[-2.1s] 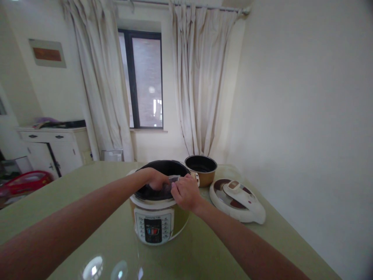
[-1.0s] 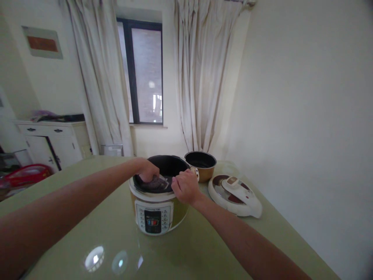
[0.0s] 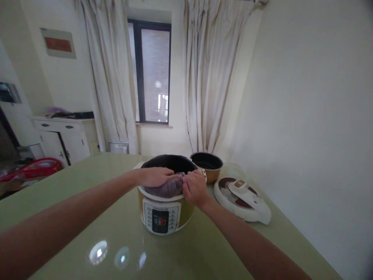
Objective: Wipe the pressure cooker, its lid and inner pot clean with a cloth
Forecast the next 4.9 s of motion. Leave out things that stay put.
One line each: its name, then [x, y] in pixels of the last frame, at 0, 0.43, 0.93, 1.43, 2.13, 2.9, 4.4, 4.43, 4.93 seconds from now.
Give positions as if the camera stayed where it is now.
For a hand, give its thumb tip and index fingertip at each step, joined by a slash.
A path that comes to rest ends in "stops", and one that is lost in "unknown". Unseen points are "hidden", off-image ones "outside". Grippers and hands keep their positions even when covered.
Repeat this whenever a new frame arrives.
purple-gray cloth: [167, 187] [158, 183] [172, 189] [154, 179] [175, 177] hidden [157, 175] [157, 176] [161, 184]
left hand: [182, 172]/[172, 183] [168, 170]/[154, 183] [183, 199]/[168, 191] [148, 182]/[156, 175] [183, 175]/[187, 174] unknown

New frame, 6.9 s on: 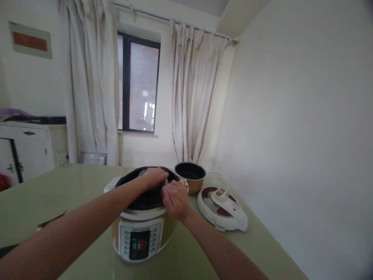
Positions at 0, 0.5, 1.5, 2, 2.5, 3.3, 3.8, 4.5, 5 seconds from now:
purple-gray cloth: [152, 180] [149, 198] [146, 202] [146, 174] [144, 199] [144, 199] [144, 198] [157, 183] [145, 200]
left hand: [162, 179]/[165, 180] [153, 202]/[150, 202] [151, 204]/[149, 205] [159, 180]/[160, 183] [149, 204]/[146, 203] [139, 200]/[145, 192] [140, 200]/[144, 193] [164, 173]/[159, 174] [155, 202]/[154, 205]

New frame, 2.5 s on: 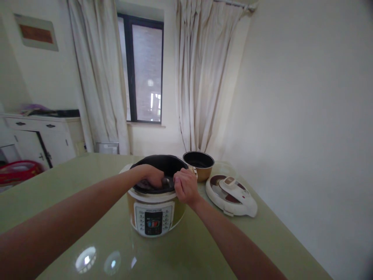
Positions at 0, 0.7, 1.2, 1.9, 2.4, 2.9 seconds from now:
purple-gray cloth: [156, 185] [156, 185] [156, 184] [168, 171] [157, 186] hidden
left hand: [161, 189]/[158, 188] [152, 186]/[156, 179] [152, 186]/[156, 179] [174, 162]/[169, 163] [166, 188]/[165, 191] unknown

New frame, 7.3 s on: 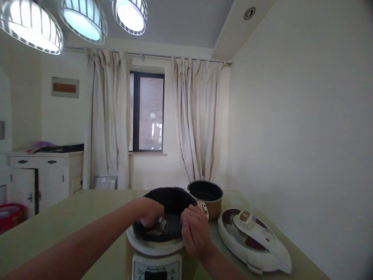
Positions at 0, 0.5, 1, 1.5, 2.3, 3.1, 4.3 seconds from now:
purple-gray cloth: [156, 229] [184, 198] [181, 198] [179, 199] [155, 221] [164, 220] [159, 238]
gold and white pressure cooker: [162, 244] [164, 243] [164, 252] [165, 250] [165, 250] [166, 249] [169, 252]
left hand: [147, 225]/[156, 230] [178, 195]/[184, 188] unknown
right hand: [184, 217]/[183, 228] [183, 218]/[183, 228] [183, 217]/[183, 227] [181, 219]/[183, 226] [181, 219]/[183, 226] [181, 218]/[182, 226] [188, 214]/[183, 210]

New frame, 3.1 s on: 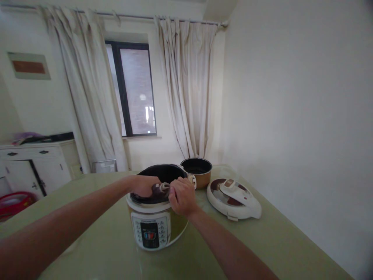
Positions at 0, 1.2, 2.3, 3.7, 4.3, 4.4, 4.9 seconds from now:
purple-gray cloth: [156, 192] [152, 205] [165, 200] [167, 211] [176, 199] [170, 197] [168, 198]
gold and white pressure cooker: [159, 212] [159, 214] [160, 212] [155, 222] [161, 215] [162, 215] [164, 214]
left hand: [154, 197]/[157, 198] [158, 209]/[156, 194] [161, 211]/[157, 195] [154, 203]/[157, 199] [175, 201]/[166, 198] [173, 196]/[162, 201] [171, 199]/[175, 200]
right hand: [171, 189]/[172, 195] [175, 185]/[172, 183] [179, 219]/[184, 200] [158, 252]/[164, 221] [170, 234]/[177, 208] stops

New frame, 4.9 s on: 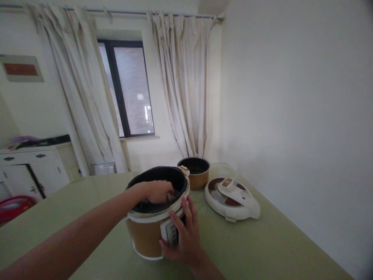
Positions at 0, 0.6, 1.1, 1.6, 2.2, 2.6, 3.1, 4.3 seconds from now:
purple-gray cloth: [163, 201] [149, 172] [142, 201] [162, 169] [142, 199] [173, 185] [146, 186] [157, 197]
left hand: [166, 202]/[170, 202] [160, 178]/[161, 176] [148, 210]/[151, 204] [177, 179]/[176, 180] [151, 202]/[148, 199] [180, 187]/[177, 187] [157, 194]/[155, 191] [166, 198]/[171, 201]

